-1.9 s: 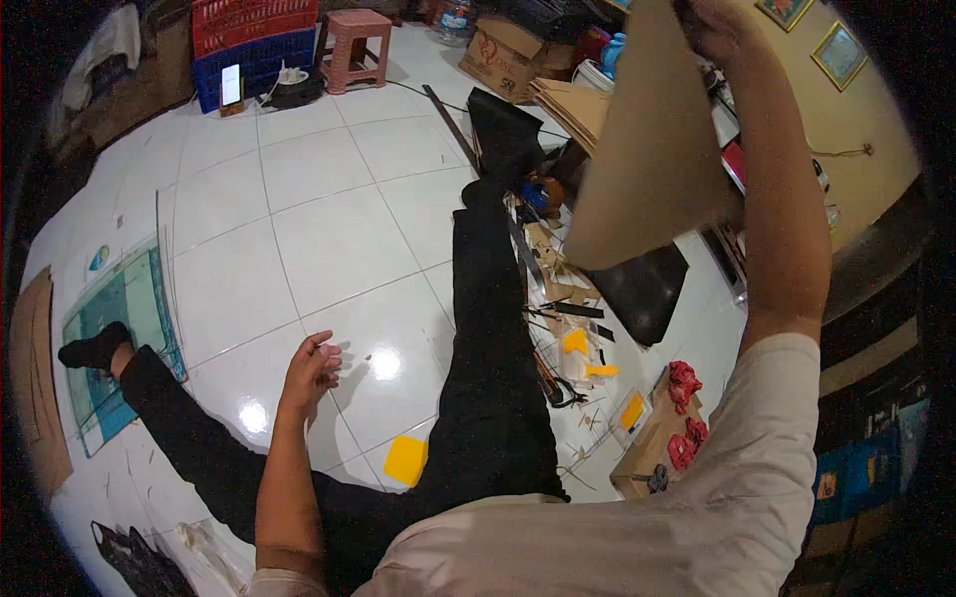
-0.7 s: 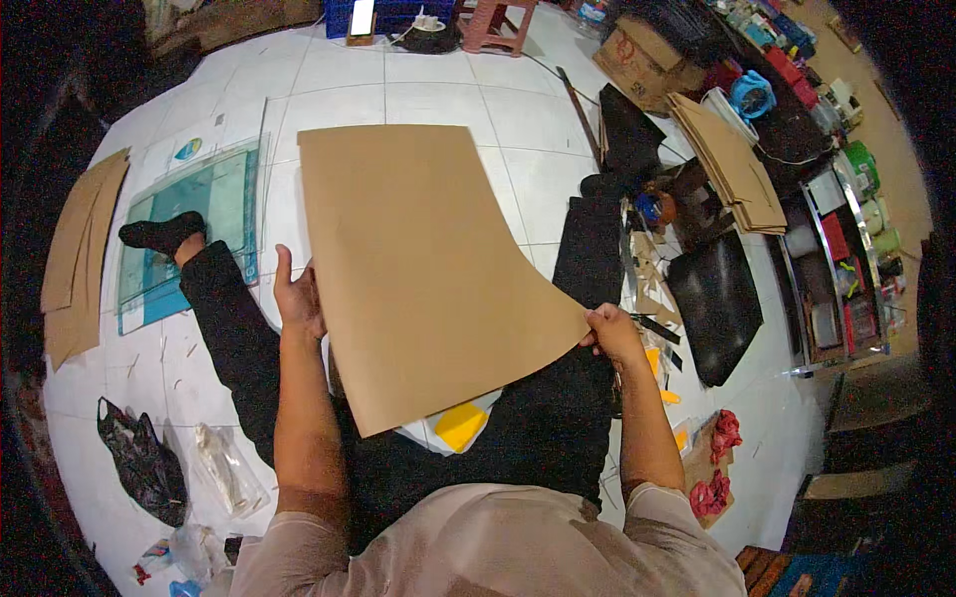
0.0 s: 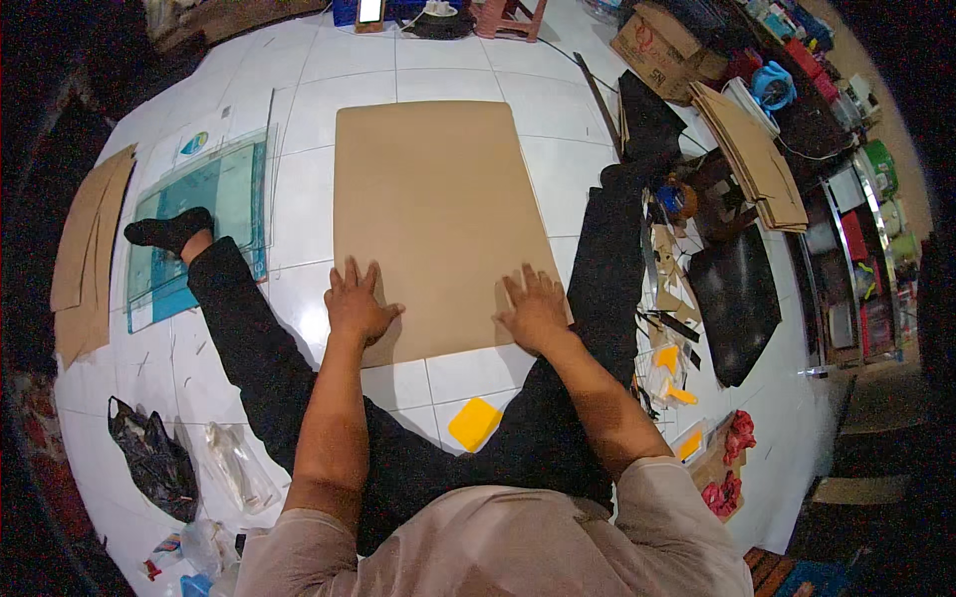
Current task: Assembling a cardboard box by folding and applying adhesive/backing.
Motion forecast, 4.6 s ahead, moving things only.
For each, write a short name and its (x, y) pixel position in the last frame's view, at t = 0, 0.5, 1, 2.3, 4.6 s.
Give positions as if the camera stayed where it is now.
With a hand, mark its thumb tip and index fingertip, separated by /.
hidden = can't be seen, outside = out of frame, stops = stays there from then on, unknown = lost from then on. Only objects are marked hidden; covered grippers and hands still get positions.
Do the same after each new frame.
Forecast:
plain brown backing sheet: (438, 224) (438, 244) (436, 229) stops
die-cut cardboard box blank: (750, 149) (750, 149) (750, 149) (761, 162) (784, 129)
left hand: (398, 306)/(368, 258) (397, 313)/(359, 265) (387, 311)/(348, 263) unknown
right hand: (508, 318)/(517, 284) (499, 357)/(497, 313) (634, 243)/(644, 233) (776, 217)/(782, 229) (836, 144)/(840, 130)

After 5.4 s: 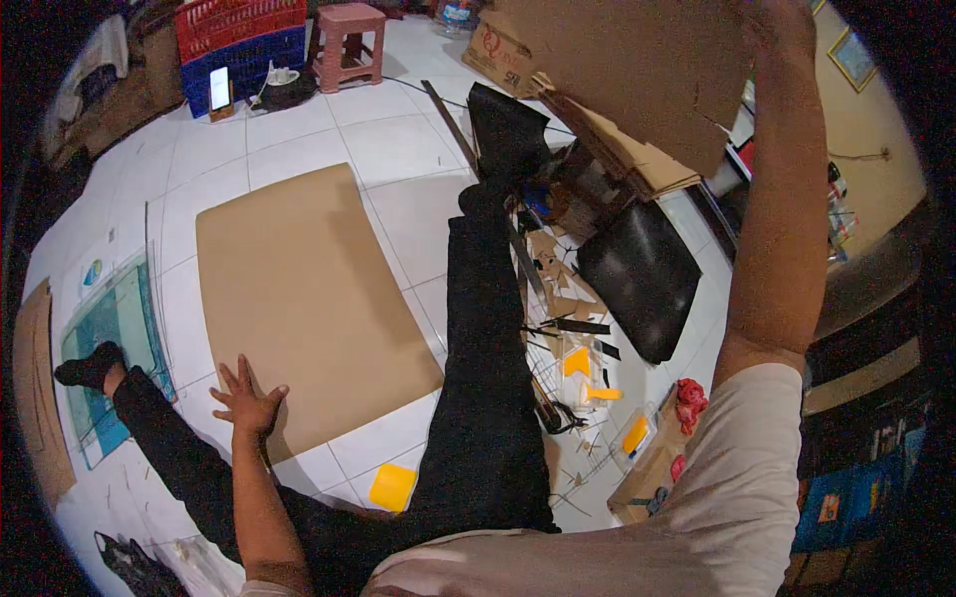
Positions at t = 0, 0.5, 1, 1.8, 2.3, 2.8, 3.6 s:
die-cut cardboard box blank: (627, 67) (388, 54) (316, 286) (281, 283) (146, 316) (282, 279) (320, 280)
left hand: (287, 394)/(241, 358) (290, 392)/(241, 359) (281, 391)/(251, 366) (240, 373)/(223, 350) unknown

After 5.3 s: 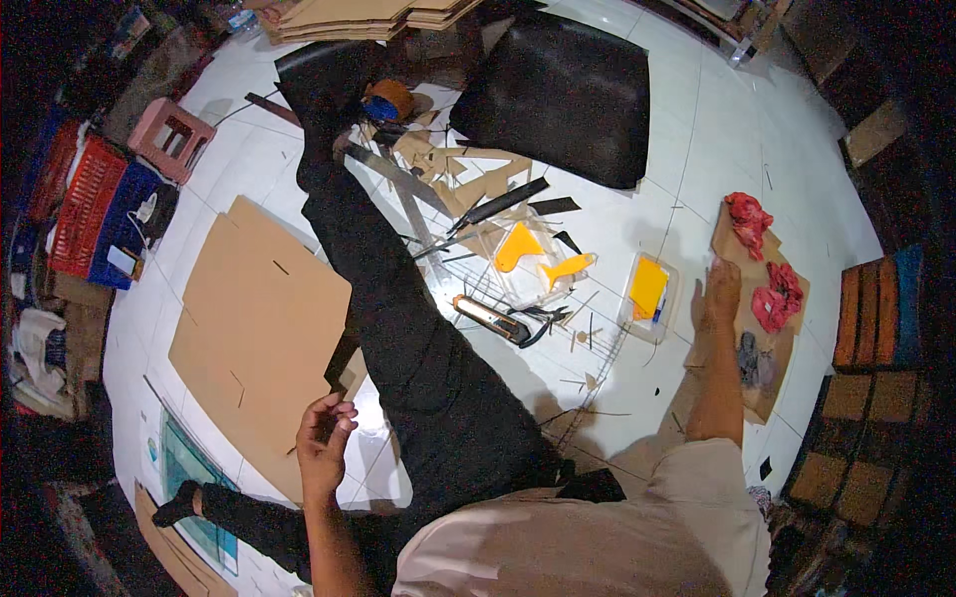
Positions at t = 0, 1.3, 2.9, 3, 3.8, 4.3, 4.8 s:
black offcut with brown paper backing: hidden hidden hidden hidden hidden outside (683, 36)
left hand: (348, 421)/(337, 399) (335, 365)/(322, 319) (492, 31)/(487, 20) (487, 34)/(482, 23) (492, 27)/(478, 18) (543, 18)/(516, 2) (618, 39)/(597, 35)
right hand: (705, 270)/(717, 256) (648, 183)/(626, 180) (669, 171)/(669, 180) (682, 179)/(676, 183) (683, 164)/(671, 171) (665, 138)/(659, 150) (661, 138)/(656, 155)

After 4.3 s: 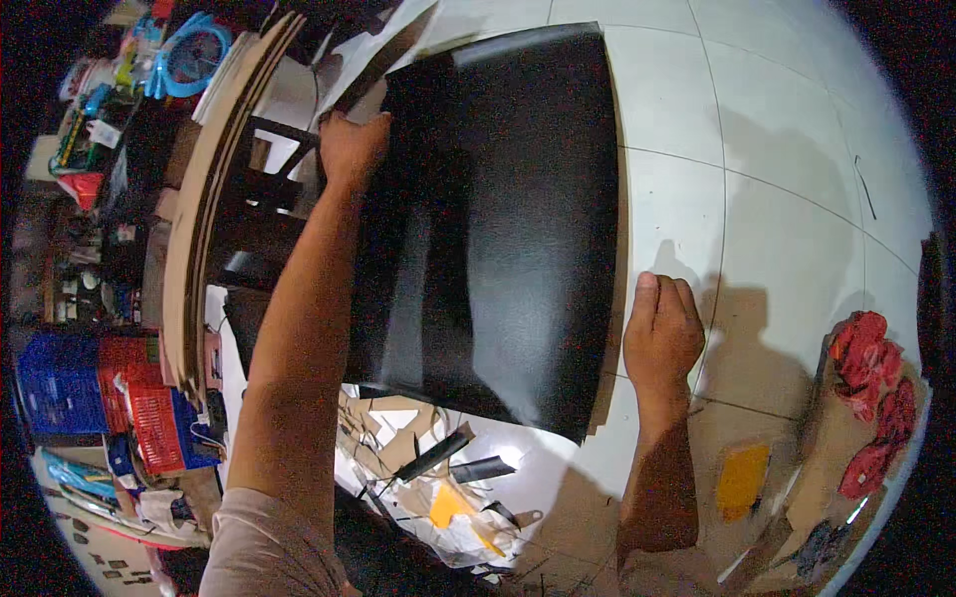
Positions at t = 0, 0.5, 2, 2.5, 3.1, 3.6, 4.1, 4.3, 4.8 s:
black offcut with brown paper backing: (381, 67) (510, 66) (726, 285) (829, 387) hidden (795, 561) (781, 558) (781, 558) hidden
left hand: (383, 114)/(343, 111) (366, 243)/(377, 198) (547, 331)/(550, 334) (775, 525)/(786, 512) (747, 579)/(754, 575) (732, 579)/(744, 568) (658, 548)/(673, 515) (465, 551)/(469, 512) (294, 581)/(289, 572)
right hand: (647, 276)/(646, 288) (644, 265)/(648, 288) (653, 263)/(647, 253) (635, 270)/(642, 273) (622, 267)/(630, 269) (650, 269)/(658, 272) (637, 266)/(640, 262) (646, 263)/(652, 257) (664, 231)/(679, 225)

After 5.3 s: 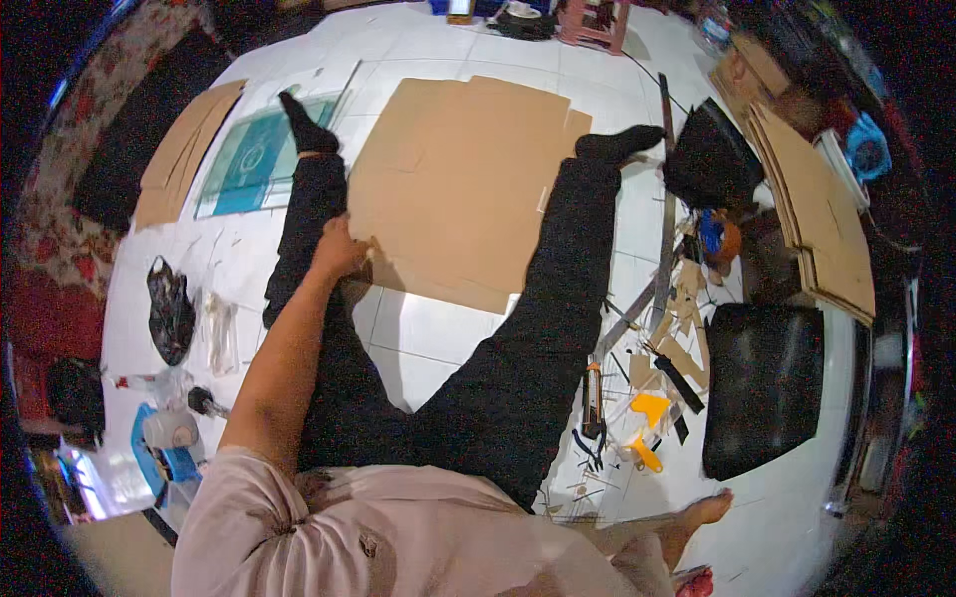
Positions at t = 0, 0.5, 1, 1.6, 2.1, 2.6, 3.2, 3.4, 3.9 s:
die-cut cardboard box blank: (456, 187) (450, 196) (453, 190) (455, 192) (446, 191) (441, 194) (442, 112) (446, 76) (430, 86)
left hand: (369, 243)/(349, 212) (387, 309)/(378, 260) (373, 273)/(350, 248) (364, 281)/(347, 233) (363, 287)/(342, 238) (342, 267)/(333, 247) (320, 155)/(325, 172) (321, 146)/(320, 160) (315, 169)/(320, 186)
right hand: (732, 492)/(729, 488) (745, 478)/(747, 473) (505, 272)/(535, 251) (501, 280)/(555, 242) (488, 292)/(530, 242) (524, 233)/(545, 250) (519, 211)/(550, 218) (525, 209)/(553, 214) (520, 197)/(555, 220)

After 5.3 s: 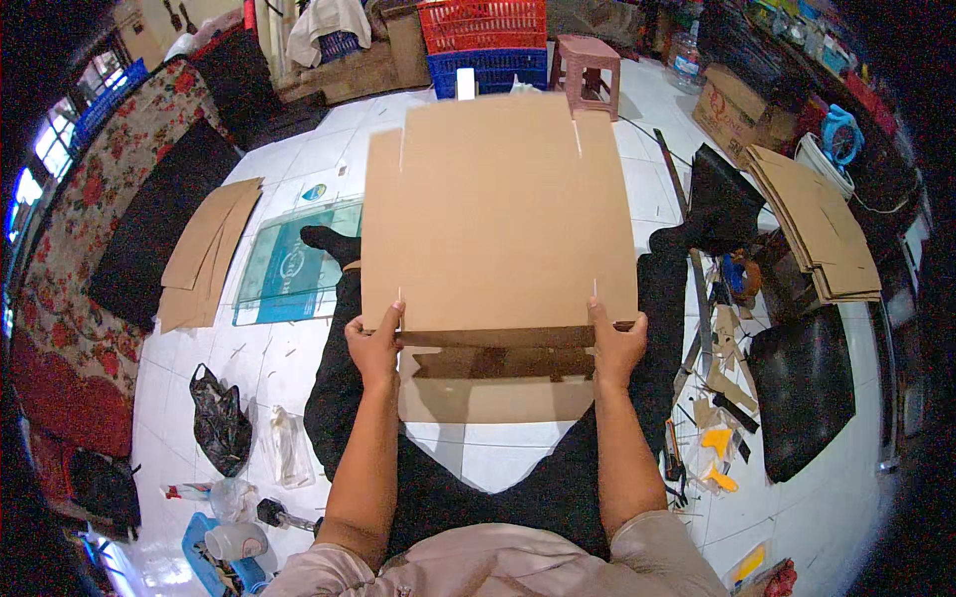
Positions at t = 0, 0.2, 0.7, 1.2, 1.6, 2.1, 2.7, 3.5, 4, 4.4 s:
die-cut cardboard box blank: (497, 231) (495, 254) (492, 309) (490, 303) (489, 299) (488, 294) (488, 293) (497, 293) (512, 294) (512, 294)
left hand: (395, 304)/(370, 314) (394, 297)/(375, 305) (417, 366)/(390, 353) (416, 359)/(394, 346) (425, 360)/(392, 339) (426, 361)/(405, 333) (426, 365)/(407, 328) (429, 367)/(415, 334) (422, 361)/(411, 331) (414, 353)/(407, 324)
right hand: (596, 302)/(619, 309) (591, 302)/(619, 297) (566, 350)/(602, 336) (568, 336)/(591, 321) (571, 340)/(593, 332) (573, 336)/(587, 313) (571, 337)/(586, 319) (567, 349)/(582, 329) (598, 319)/(614, 297) (726, 443)/(742, 436)

